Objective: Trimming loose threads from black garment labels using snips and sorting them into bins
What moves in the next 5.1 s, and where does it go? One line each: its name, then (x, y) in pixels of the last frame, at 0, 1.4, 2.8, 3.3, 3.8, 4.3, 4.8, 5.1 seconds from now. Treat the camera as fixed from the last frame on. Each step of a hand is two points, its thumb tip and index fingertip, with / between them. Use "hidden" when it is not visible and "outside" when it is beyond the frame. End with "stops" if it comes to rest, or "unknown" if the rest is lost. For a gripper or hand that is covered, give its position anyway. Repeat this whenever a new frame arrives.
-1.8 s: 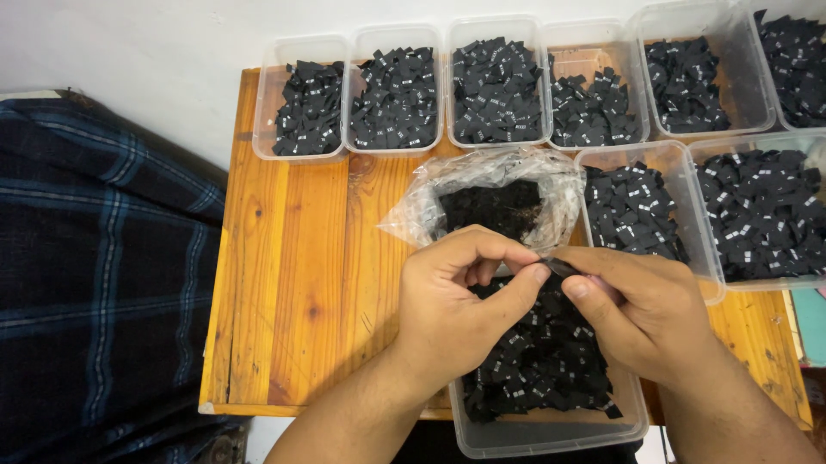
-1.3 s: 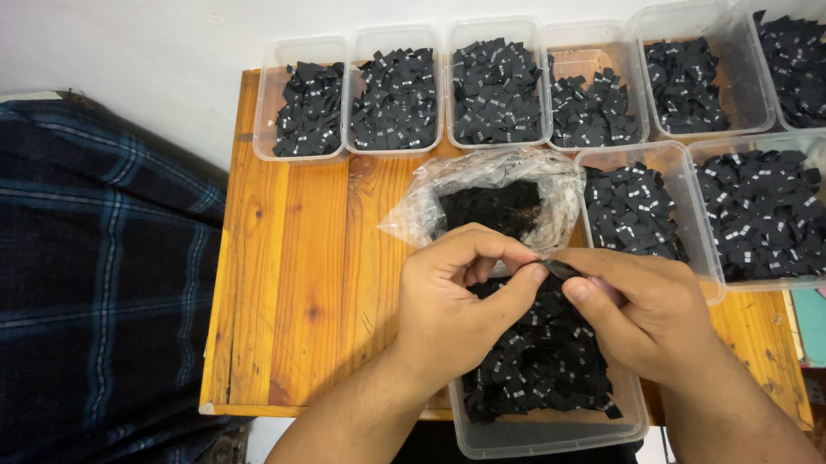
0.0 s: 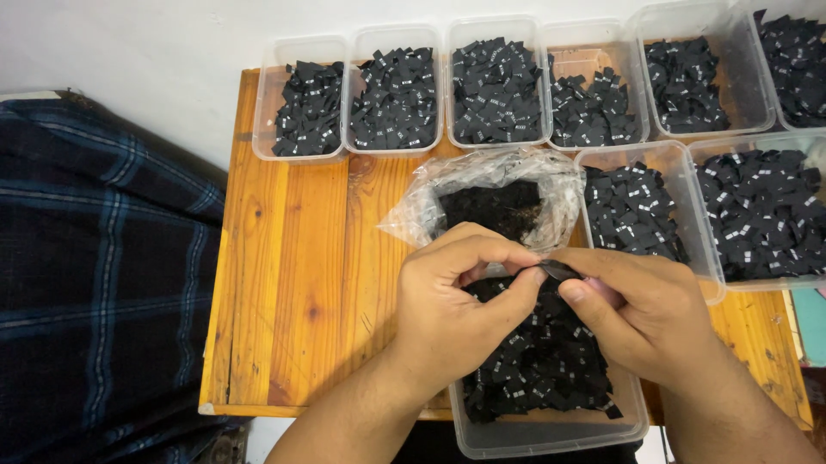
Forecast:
pink-handled thread snips: (583, 278) (579, 259) (659, 234) (821, 184) (793, 174) (773, 171) (733, 185) (681, 207)
small black garment label: (537, 264) hidden (577, 247) hidden hidden hidden hidden hidden
left hand: (538, 267)/(536, 264) (524, 268)/(555, 236) (526, 245)/(524, 227) (511, 227)/(504, 192) (510, 227)/(510, 211) (483, 329)/(489, 315) (509, 314)/(496, 323) (530, 297)/(537, 294)
right hand: (568, 284)/(552, 260) (562, 244)/(554, 228) (599, 242)/(598, 244) (768, 180)/(769, 191) (748, 164)/(753, 169) (721, 162)/(729, 137) (683, 170)/(691, 153) (634, 202)/(633, 175)

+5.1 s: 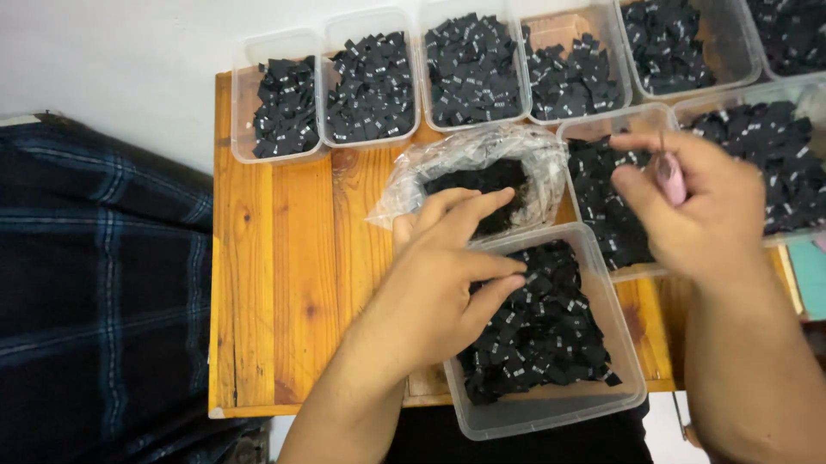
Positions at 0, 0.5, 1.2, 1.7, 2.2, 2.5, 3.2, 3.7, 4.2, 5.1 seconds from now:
pink-handled thread snips: (669, 173) (592, 234) (578, 198) (571, 203) (571, 200) (533, 207) (529, 216) (530, 216) (527, 219) (584, 208)
small black garment label: (528, 275) (522, 236) (520, 211) (512, 212) (487, 195) (479, 195) (492, 203) (494, 208) (494, 209) (517, 213)
left hand: (519, 279)/(526, 275) (514, 239)/(506, 236) (503, 223)/(496, 187) (508, 224)/(508, 207) (479, 205)/(480, 184) (473, 206)/(475, 186) (483, 213)/(487, 201) (490, 217)/(493, 210) (489, 217)/(493, 213) (503, 227)/(512, 202)
right hand: (621, 173)/(618, 145) (531, 251)/(540, 232) (527, 213)/(534, 212) (524, 214)/(527, 215) (530, 207)/(522, 197) (526, 218)/(510, 210) (523, 227)/(526, 232) (525, 228)/(526, 230) (526, 230)/(539, 241) (533, 215)/(535, 206)

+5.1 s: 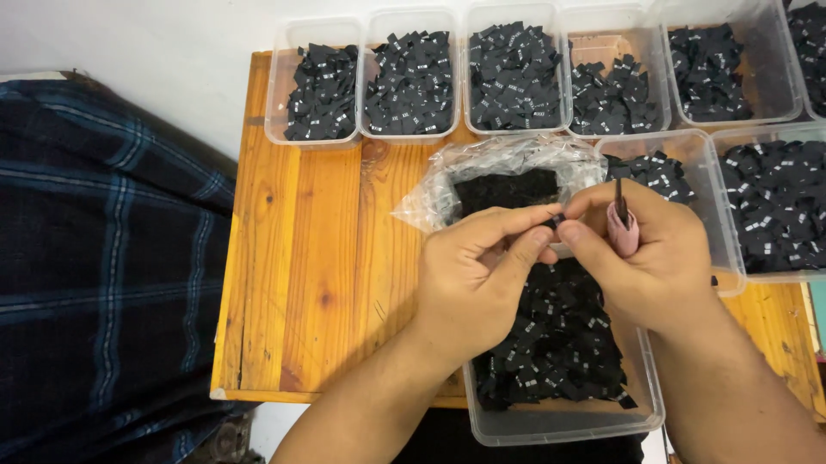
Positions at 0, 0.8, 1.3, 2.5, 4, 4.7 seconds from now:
pink-handled thread snips: (622, 224) (638, 208) (623, 216) (633, 220) (566, 233) (626, 223)
small black garment label: (556, 222) (564, 222) (551, 227) (556, 224) (540, 223) (557, 230)
left hand: (545, 233)/(557, 210) (535, 223)/(541, 229) (542, 232)/(546, 221) (550, 234)/(553, 223) (538, 231)/(539, 228) (553, 243)/(549, 183)
right hand: (568, 226)/(572, 217) (584, 216)/(586, 220) (572, 225)/(568, 227) (573, 222)/(572, 220) (558, 244)/(557, 240) (575, 227)/(573, 229)

